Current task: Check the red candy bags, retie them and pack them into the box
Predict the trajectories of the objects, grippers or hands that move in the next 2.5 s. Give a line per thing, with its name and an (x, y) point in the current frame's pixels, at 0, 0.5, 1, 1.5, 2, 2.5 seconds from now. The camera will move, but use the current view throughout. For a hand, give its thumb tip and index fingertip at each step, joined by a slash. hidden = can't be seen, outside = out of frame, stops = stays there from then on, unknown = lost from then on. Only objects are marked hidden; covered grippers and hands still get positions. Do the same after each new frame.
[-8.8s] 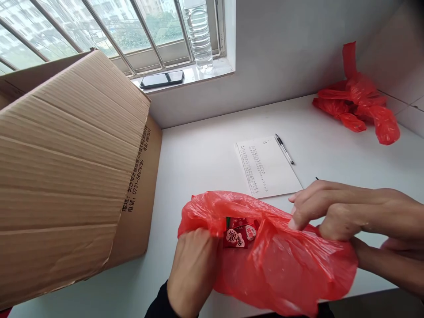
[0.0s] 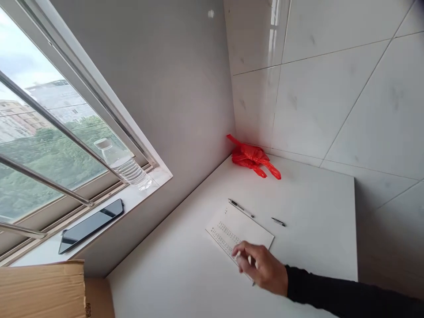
red plastic candy bag: (245, 163) (249, 157) (275, 250) outside outside outside
thin pale stick: hidden hidden hidden (287, 285) (289, 264) hidden
right hand: (239, 255)/(234, 255) (246, 162)/(247, 157) (265, 219)/(265, 229) (281, 282)/(278, 287) (269, 267)/(274, 267) (277, 276)/(286, 283)

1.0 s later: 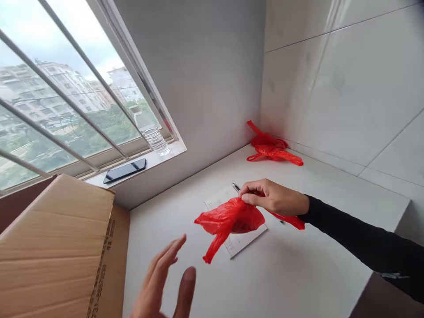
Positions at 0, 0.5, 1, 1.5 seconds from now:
red plastic candy bag: (233, 218) (206, 291) (200, 294) (205, 306)
thin pale stick: hidden (242, 255) (257, 245) hidden
left hand: (195, 261)/(186, 236) (197, 282)/(205, 270) (174, 310)/(184, 292) (174, 305)/(178, 302)
right hand: (243, 197)/(241, 206) (238, 252)/(232, 253) (238, 240)/(243, 244) (241, 250)/(249, 259)

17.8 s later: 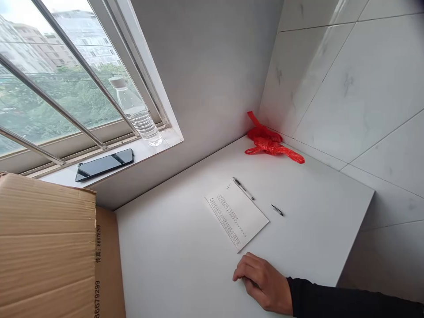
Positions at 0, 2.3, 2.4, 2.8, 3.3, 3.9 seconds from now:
red plastic candy bag: (270, 147) (228, 279) (228, 312) (227, 315) (226, 305) (234, 307)
right hand: (252, 282)/(237, 283) (243, 259)/(244, 266) (235, 285)/(239, 293) (239, 262)/(251, 278) (247, 256)/(253, 262) (247, 258)/(254, 265)

